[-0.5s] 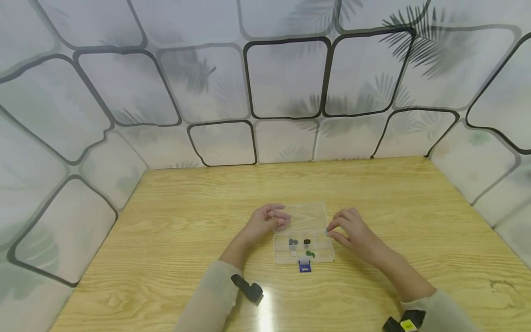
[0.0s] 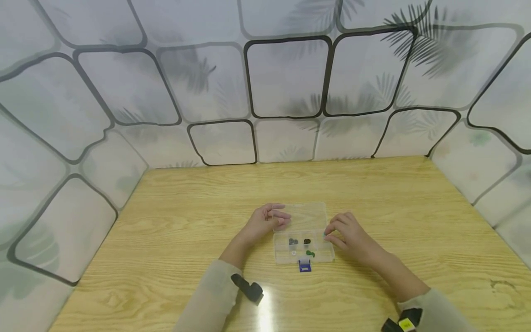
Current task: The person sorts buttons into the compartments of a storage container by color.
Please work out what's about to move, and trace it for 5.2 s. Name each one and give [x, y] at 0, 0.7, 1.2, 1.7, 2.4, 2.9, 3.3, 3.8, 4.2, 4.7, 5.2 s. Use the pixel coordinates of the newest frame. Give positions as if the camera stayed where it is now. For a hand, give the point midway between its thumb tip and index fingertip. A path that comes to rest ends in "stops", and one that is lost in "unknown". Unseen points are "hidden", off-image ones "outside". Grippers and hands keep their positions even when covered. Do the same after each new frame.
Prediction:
white button: hidden hidden [359, 231] [359, 231] [358, 231] [358, 232] [355, 230] [344, 228] [324, 233] [302, 239] [296, 246]
right hand: [324, 236] [340, 224] [358, 215] [358, 226] [357, 231] [359, 232] [356, 230] [343, 229] [325, 236] [302, 240] [298, 245]

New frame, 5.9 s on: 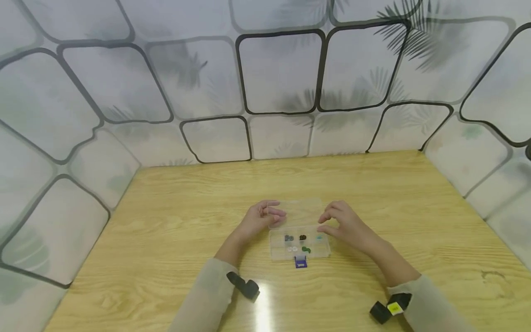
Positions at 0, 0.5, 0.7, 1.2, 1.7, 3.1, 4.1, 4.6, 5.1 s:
yellow button: [349, 228] [349, 228] [349, 228] [349, 228] [349, 229] [337, 232] [322, 246] stops
right hand: [320, 229] [338, 226] [345, 226] [350, 229] [352, 229] [336, 231] [327, 236] [347, 220] [352, 218]

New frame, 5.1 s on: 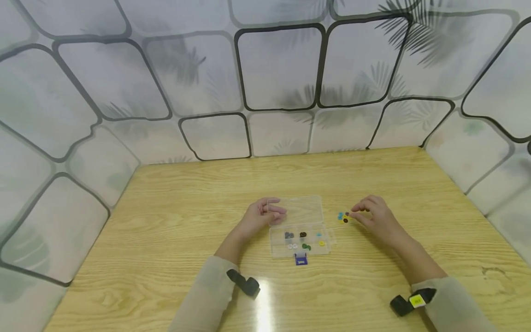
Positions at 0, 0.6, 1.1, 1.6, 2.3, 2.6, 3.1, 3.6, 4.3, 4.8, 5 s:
yellow button: [348, 218] [348, 218] [348, 217] [346, 217] [342, 220] [342, 220] [344, 218] [343, 221] [339, 223] stops
right hand: [353, 215] [350, 216] [350, 219] [350, 220] [343, 221] [343, 222] [345, 221] [345, 224] [341, 224] stops

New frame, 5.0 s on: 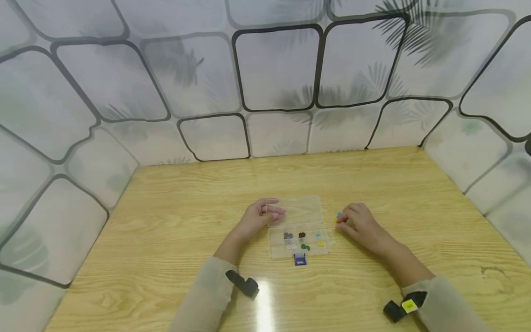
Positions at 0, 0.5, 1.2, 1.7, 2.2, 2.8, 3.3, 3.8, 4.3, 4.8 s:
yellow button: [336, 225] [322, 236] [317, 248] stops
black button: [344, 220] [344, 220] [344, 220] [344, 220] [344, 220] [344, 220] [343, 219] [340, 218] [327, 221] [313, 227]
right hand: [336, 225] [323, 236] [322, 235] [332, 223] [345, 218] [344, 222] [344, 222] [341, 222] [328, 223] [313, 230]

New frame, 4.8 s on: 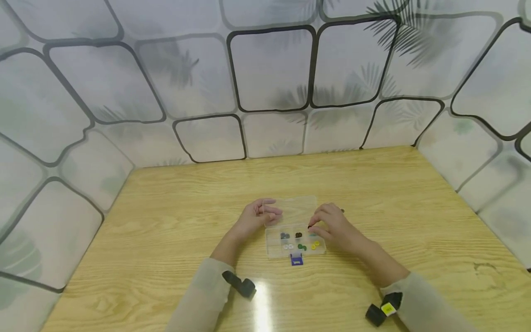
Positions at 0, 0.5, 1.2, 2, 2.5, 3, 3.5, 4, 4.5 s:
yellow button: [331, 220] [331, 220] [331, 220] [331, 220] [330, 220] [328, 220] [325, 217] [320, 225] [316, 239]
right hand: [309, 229] [303, 232] [316, 218] [330, 217] [330, 220] [328, 219] [323, 218] [320, 226] [317, 238]

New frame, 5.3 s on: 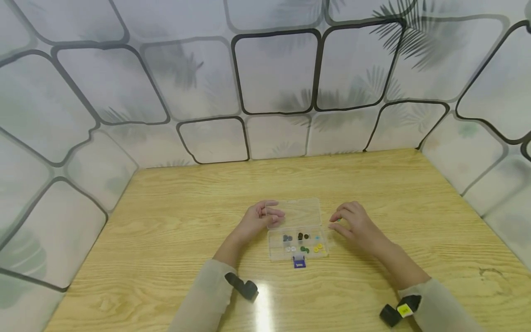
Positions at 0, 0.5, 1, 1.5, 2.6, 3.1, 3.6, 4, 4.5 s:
dark gray button: [345, 213] [345, 213] [345, 213] [344, 213] [341, 213] [339, 212] [324, 214] [312, 218] [291, 227]
right hand: [331, 225] [341, 216] [345, 214] [346, 214] [341, 214] [340, 213] [325, 214] [312, 218] [291, 227]

